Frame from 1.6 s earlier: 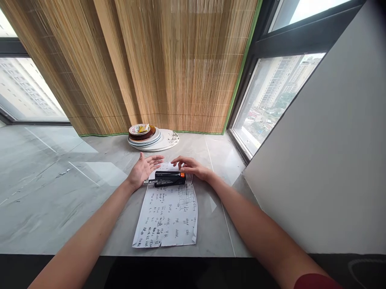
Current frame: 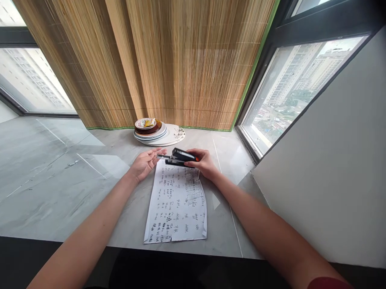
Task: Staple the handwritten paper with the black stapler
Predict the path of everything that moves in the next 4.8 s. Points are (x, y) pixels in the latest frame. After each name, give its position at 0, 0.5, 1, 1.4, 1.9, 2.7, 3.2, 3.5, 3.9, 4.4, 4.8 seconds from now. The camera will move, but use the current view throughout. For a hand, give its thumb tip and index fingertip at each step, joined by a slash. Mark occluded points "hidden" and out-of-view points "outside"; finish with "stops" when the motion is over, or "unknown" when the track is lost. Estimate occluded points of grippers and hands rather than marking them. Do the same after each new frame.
black stapler: (182, 157) (174, 177) (176, 178) (176, 178) (176, 178) (175, 176) (179, 165) (180, 162) (181, 161) stops
small strip of staples: (162, 152) (162, 152) (162, 152) (162, 152) (160, 152) (157, 152) (155, 147) (163, 154) hidden hidden hidden
small strip of staples: hidden (166, 157) (169, 162) (170, 162) (201, 153) stops
left hand: (156, 153)/(161, 148) (167, 160)/(167, 160) (171, 165)/(169, 164) (172, 165)/(169, 165) (161, 157)/(165, 152) (156, 154)/(160, 154) (154, 147)/(158, 148) (165, 154)/(167, 153) (170, 162)/(171, 160) (170, 164)/(172, 161) (166, 162)/(169, 159)
right hand: (185, 163)/(184, 154) (179, 176)/(174, 171) (180, 170)/(171, 166) (179, 171)/(171, 165) (200, 152)/(198, 153) (176, 179)/(172, 172) (179, 169)/(178, 163) (179, 167)/(180, 161) stops

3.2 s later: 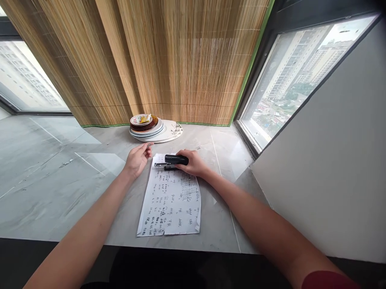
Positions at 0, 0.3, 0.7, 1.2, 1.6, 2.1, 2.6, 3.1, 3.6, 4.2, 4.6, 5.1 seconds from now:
black stapler: (176, 162) (177, 159) (178, 158) (179, 158) (180, 156) (183, 156) (180, 161) (179, 162) (175, 167) (168, 173) stops
small strip of staples: (151, 144) (160, 151) hidden hidden hidden hidden hidden hidden hidden hidden hidden hidden
left hand: (150, 145)/(154, 145) (161, 151)/(163, 151) (167, 159)/(168, 157) (166, 161)/(169, 158) (163, 160)/(166, 156) (159, 159)/(162, 158) (165, 165)/(165, 166) (166, 164)/(165, 164) (165, 165)/(159, 163) (148, 149)/(150, 149) (114, 138)/(118, 151) (117, 142)/(114, 153)
right hand: (176, 166)/(175, 160) (177, 164)/(177, 158) (177, 162)/(177, 157) (176, 162)/(178, 156) (177, 161)/(179, 155) (179, 160)/(180, 154) (176, 165)/(176, 159) (176, 167)/(175, 159) (172, 173)/(171, 165) (191, 159)/(188, 160) (175, 160)/(172, 152) (163, 164)/(157, 157)

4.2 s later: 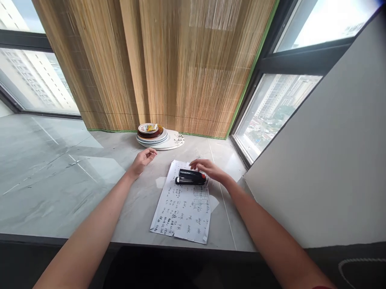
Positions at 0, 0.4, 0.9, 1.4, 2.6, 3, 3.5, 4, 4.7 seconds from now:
black stapler: (191, 177) (191, 177) (191, 177) (191, 177) (191, 177) (191, 177) (191, 177) (176, 174) (177, 173)
left hand: (156, 155)/(157, 155) (129, 143)/(130, 155) (131, 147)/(126, 157) (164, 171)/(164, 173) (163, 168)/(163, 168) stops
right hand: (194, 166)/(191, 167) (177, 166)/(175, 160) (167, 170)/(161, 163) (183, 163)/(180, 168) (192, 164)/(194, 171) (191, 165)/(195, 173) (191, 166)/(198, 170) (190, 168)/(198, 171) (186, 165)/(192, 174)

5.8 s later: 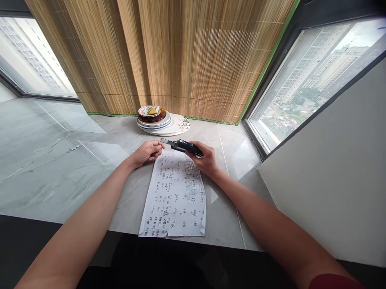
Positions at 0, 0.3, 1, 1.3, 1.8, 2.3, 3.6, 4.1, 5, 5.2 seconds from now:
black stapler: (187, 148) (183, 148) (183, 148) (191, 144) (185, 160) (180, 165) stops
small strip of staples: hidden hidden (166, 147) (162, 142) (160, 142) (167, 148) (171, 149) (186, 147) (206, 145) (206, 145)
left hand: (163, 146)/(164, 148) (165, 146)/(168, 151) (167, 148)/(168, 152) (163, 143)/(164, 147) (161, 143)/(165, 146) (167, 150)/(169, 150) (172, 152)/(172, 153) (153, 142)/(157, 139) (158, 139)/(157, 142) (159, 137)/(157, 137)
right hand: (187, 152)/(187, 145) (190, 152)/(179, 148) (188, 156)/(177, 150) (193, 147)/(190, 140) (183, 165)/(182, 157) (179, 166)/(172, 156) (178, 162)/(170, 151) (204, 145)/(200, 146) (201, 139)/(197, 140) (182, 164)/(177, 153)

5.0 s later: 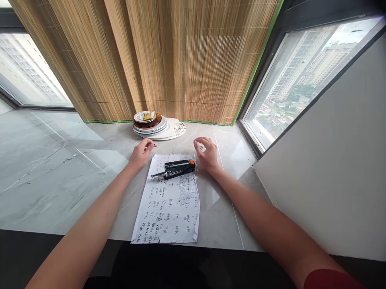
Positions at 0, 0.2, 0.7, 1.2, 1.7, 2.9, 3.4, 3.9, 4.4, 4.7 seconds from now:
black stapler: (179, 169) (177, 169) (183, 155) (182, 156) (182, 157) (185, 155) (179, 163) (169, 169) (174, 174) (174, 174)
left hand: (154, 144)/(154, 147) (154, 142)/(153, 143) (155, 144)/(158, 143) (161, 151)/(162, 144) (171, 160)/(172, 158) (166, 159)/(165, 155) (171, 165)/(171, 158) (146, 140)/(150, 142) (141, 139)/(144, 142) (129, 136)/(131, 141)
right hand: (197, 143)/(192, 143) (178, 168)/(173, 157) (182, 158)/(181, 151) (181, 159)/(181, 153) (181, 160)/(180, 154) (182, 158)/(182, 151) (178, 165)/(175, 158) (167, 175)/(165, 166) (204, 150)/(202, 150) (172, 157)/(169, 149)

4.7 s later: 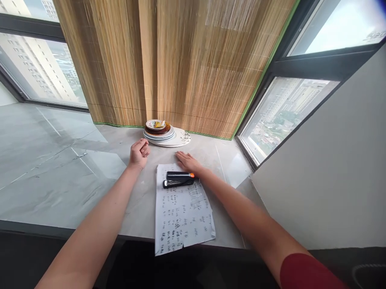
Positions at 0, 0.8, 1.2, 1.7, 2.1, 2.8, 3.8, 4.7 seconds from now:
black stapler: (179, 179) (179, 179) (182, 178) (184, 168) (185, 167) (185, 167) (187, 164) (185, 162)
left hand: (146, 140)/(146, 144) (173, 162)/(171, 164) (173, 168)/(173, 169) (172, 168)/(171, 170) (173, 168)/(172, 169) (173, 167)/(171, 169) (173, 166)/(172, 167) (175, 158)/(175, 161)
right hand: (178, 163)/(175, 155) (187, 163)/(185, 155) (185, 186)/(183, 175) (186, 170)/(184, 162) (201, 152)/(200, 158) (197, 156)/(202, 159) (188, 166)/(189, 160) (189, 168)/(181, 165)

